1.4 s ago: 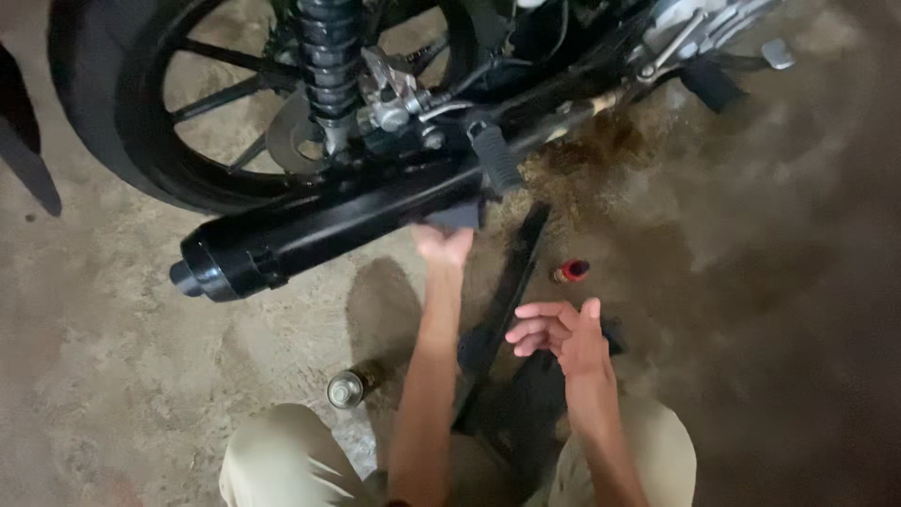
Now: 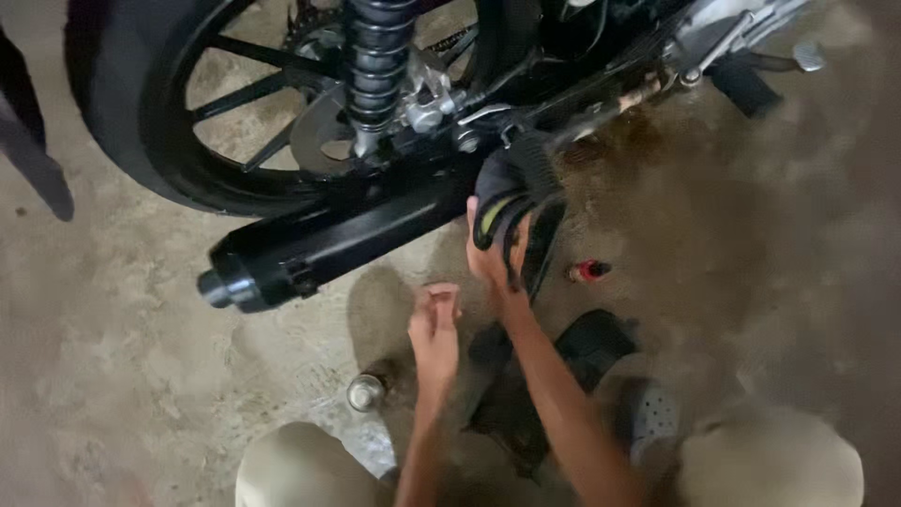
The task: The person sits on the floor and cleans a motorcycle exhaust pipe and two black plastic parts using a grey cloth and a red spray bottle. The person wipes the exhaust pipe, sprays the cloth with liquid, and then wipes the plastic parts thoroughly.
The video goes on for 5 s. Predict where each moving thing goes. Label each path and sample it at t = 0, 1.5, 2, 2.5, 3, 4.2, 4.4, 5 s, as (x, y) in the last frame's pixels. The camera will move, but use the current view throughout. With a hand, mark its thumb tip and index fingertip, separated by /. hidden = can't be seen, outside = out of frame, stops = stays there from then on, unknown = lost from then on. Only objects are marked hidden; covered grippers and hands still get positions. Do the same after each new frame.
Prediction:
grey cloth: (507, 190) (471, 178) (458, 171) (547, 133) (542, 135) (530, 171) (519, 162) (547, 143)
left hand: (446, 286)/(454, 287) (524, 296)/(522, 296) (519, 291)/(519, 295) (524, 288)/(522, 294) (540, 288)/(537, 293) (546, 293)/(541, 304) (553, 292)/(547, 307) (568, 298)/(561, 298)
right hand: (472, 203)/(483, 197) (445, 194)/(457, 181) (449, 189)/(453, 168) (537, 179)/(542, 164) (530, 164)/(537, 138) (548, 144)/(530, 134) (545, 134)/(512, 121) (519, 159)/(530, 156)

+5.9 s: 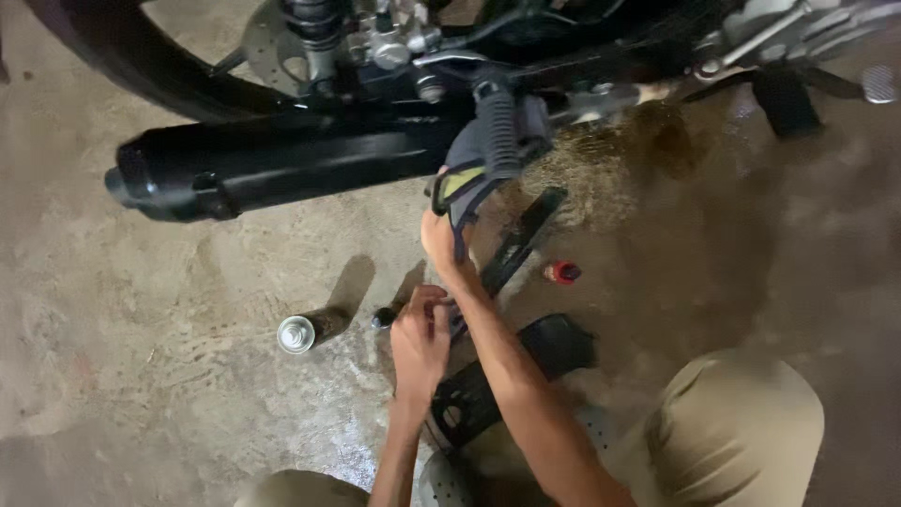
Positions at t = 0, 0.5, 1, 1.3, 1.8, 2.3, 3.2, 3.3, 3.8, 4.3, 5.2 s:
grey cloth: (476, 162) (468, 187) (500, 174) (501, 146) (490, 220) (601, 126) (622, 118) (643, 114) (590, 136) (552, 145) (584, 169)
left hand: (439, 303)/(438, 293) (420, 294)/(422, 287) (424, 295)/(424, 286) (426, 297)/(427, 287) (428, 289)/(430, 282) (447, 300)/(447, 289) (448, 307)/(455, 299) (447, 308)/(454, 300) (453, 308)/(459, 298) (452, 313)/(457, 303) (461, 283)/(464, 276)
right hand: (440, 192)/(447, 168) (496, 173)/(483, 164) (465, 176)/(470, 181) (463, 149)/(470, 148) (520, 212)/(509, 205) (589, 114)/(600, 101) (621, 108)/(614, 110) (626, 104)/(630, 98) (571, 136)/(560, 140) (574, 147)/(543, 156) (622, 164)/(606, 152)

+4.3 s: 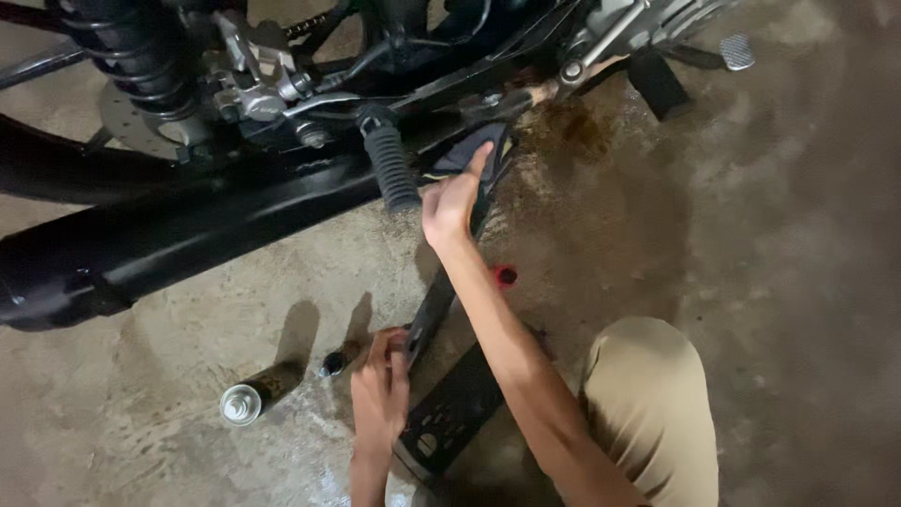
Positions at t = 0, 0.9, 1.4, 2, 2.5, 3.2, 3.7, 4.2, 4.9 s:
grey cloth: (472, 152) (504, 172) (469, 205) (402, 342) (375, 354) (388, 354) (404, 350) (425, 328) (439, 352)
red spray bottle: (503, 276) (503, 276) (503, 276) (503, 276) (503, 276) (506, 295) (489, 348) (483, 367) (472, 373)
left hand: (395, 344)/(401, 332) (400, 311)/(403, 302) (392, 309)/(399, 301) (360, 352)/(382, 323) (354, 372)/(377, 345) (356, 366)/(381, 341) (370, 356)/(398, 332) (405, 352)/(415, 329) (390, 351)/(430, 328)
right hand: (491, 152)/(467, 163) (536, 163)/(523, 152) (516, 197)/(480, 175) (418, 286)/(420, 287) (488, 293)/(491, 241) (483, 305)/(479, 287) (467, 329)/(464, 331) (460, 336)/(473, 368) (460, 426)/(444, 362)

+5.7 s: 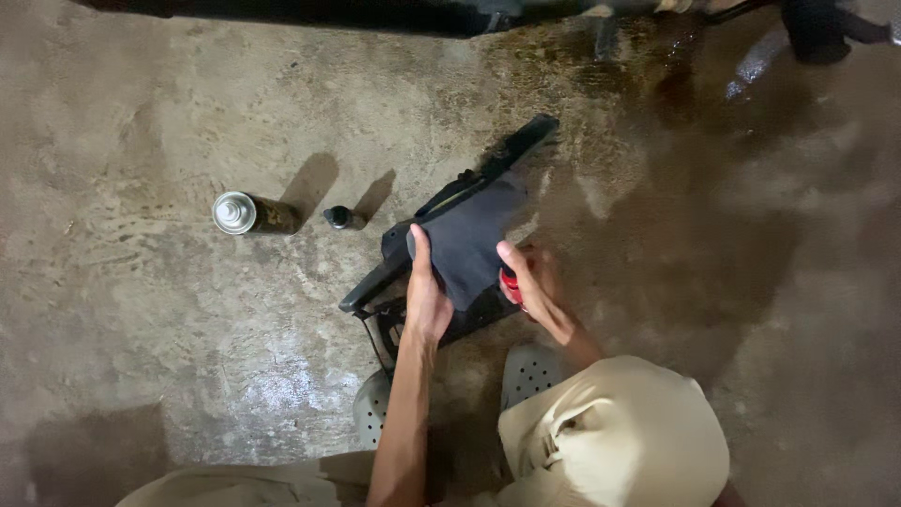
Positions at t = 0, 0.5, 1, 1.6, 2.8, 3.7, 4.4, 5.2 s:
grey cloth: (467, 239) (470, 242) (463, 235) (462, 236) (390, 238) (320, 258) (359, 244) (395, 259)
red spray bottle: (512, 287) (511, 290) (506, 297) (511, 293) (558, 206) (554, 223) stops
long slotted black plastic guard: (439, 211) (439, 211) (439, 211) (439, 211) (439, 211) (423, 222) (474, 236) (476, 301)
left hand: (413, 229)/(458, 221) (423, 229)/(459, 220) (416, 228)/(454, 216) (409, 226)/(454, 219) (371, 241)/(371, 225) (281, 272)/(300, 250) (333, 253)/(338, 233) (379, 263)/(388, 245)
right hand: (503, 244)/(515, 285) (502, 249)/(515, 291) (490, 266)/(514, 306) (500, 261)/(511, 297) (527, 205)/(546, 192) (410, 239)/(421, 263) (494, 257)/(499, 252) (490, 328)/(500, 295)

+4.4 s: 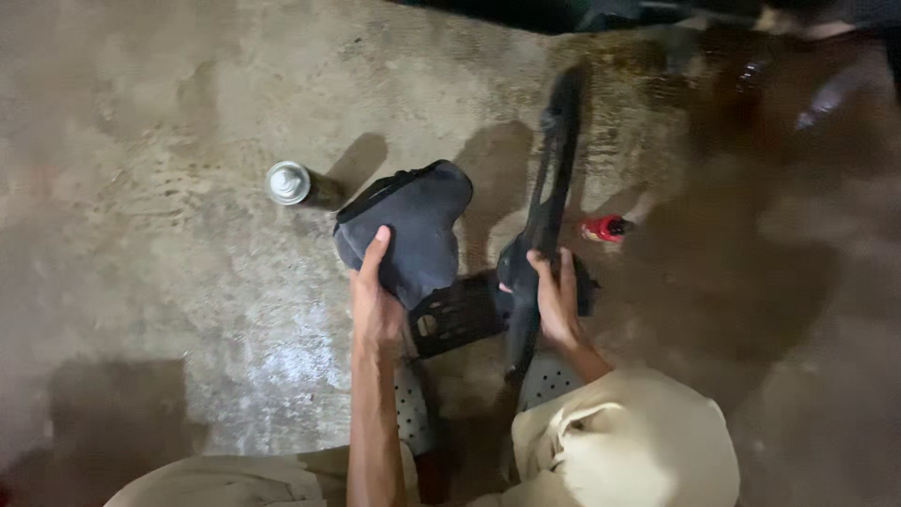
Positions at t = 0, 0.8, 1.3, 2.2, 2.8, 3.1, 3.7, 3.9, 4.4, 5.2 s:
grey cloth: (408, 228) (440, 248) (353, 286) (157, 270) (201, 272) (214, 264) (173, 257) (209, 248) (219, 242) (114, 225)
long slotted black plastic guard: (542, 232) (552, 292) (329, 332) outside outside outside outside outside outside outside
left hand: (383, 234)/(387, 215) (424, 250)/(433, 233) (309, 301)/(344, 272) (123, 279)/(185, 240) (132, 295)/(219, 250) (152, 283)/(240, 237) (90, 295)/(189, 238) (144, 285)/(241, 239) (134, 280)/(221, 237) (9, 282)/(97, 219)
right hand: (532, 259)/(537, 254) (524, 329)/(537, 298) (444, 344)/(448, 308) (252, 343)/(261, 259) (311, 374)/(294, 290) (322, 331)/(275, 259) (263, 385)/(258, 290) (292, 347)/(308, 263) (323, 374)/(342, 283) (353, 439)/(352, 330)

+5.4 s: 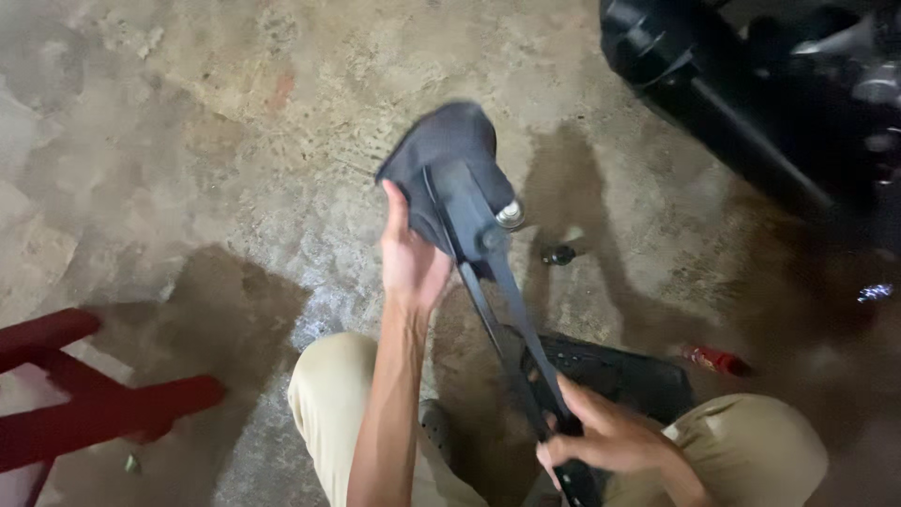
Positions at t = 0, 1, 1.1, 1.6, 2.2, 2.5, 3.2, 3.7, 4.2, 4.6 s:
grey cloth: (445, 169) (516, 205) (484, 177) (484, 169) (554, 232) (464, 194) (502, 209) (514, 228) (484, 216) (459, 204)
long slotted black plastic guard: (518, 345) (524, 337) (522, 365) (523, 333) (529, 282) (501, 223) (511, 215) (501, 210) (505, 216) (573, 213)
left hand: (385, 186)/(439, 159) (416, 197)/(470, 181) (405, 187)/(463, 170) (420, 189)/(479, 177) (477, 226)/(527, 238) (463, 203)/(497, 206) (456, 218)/(506, 215) (454, 220)/(492, 212) (432, 210)/(465, 201) (416, 207)/(436, 194)
right hand: (539, 449)/(536, 368) (539, 440)/(552, 360) (546, 472)/(542, 387) (544, 431)/(526, 345) (538, 344)/(518, 308) (505, 342)/(530, 284) (515, 284)/(566, 240) (513, 297)/(557, 253) (527, 298)/(532, 257) (631, 260)/(555, 270)

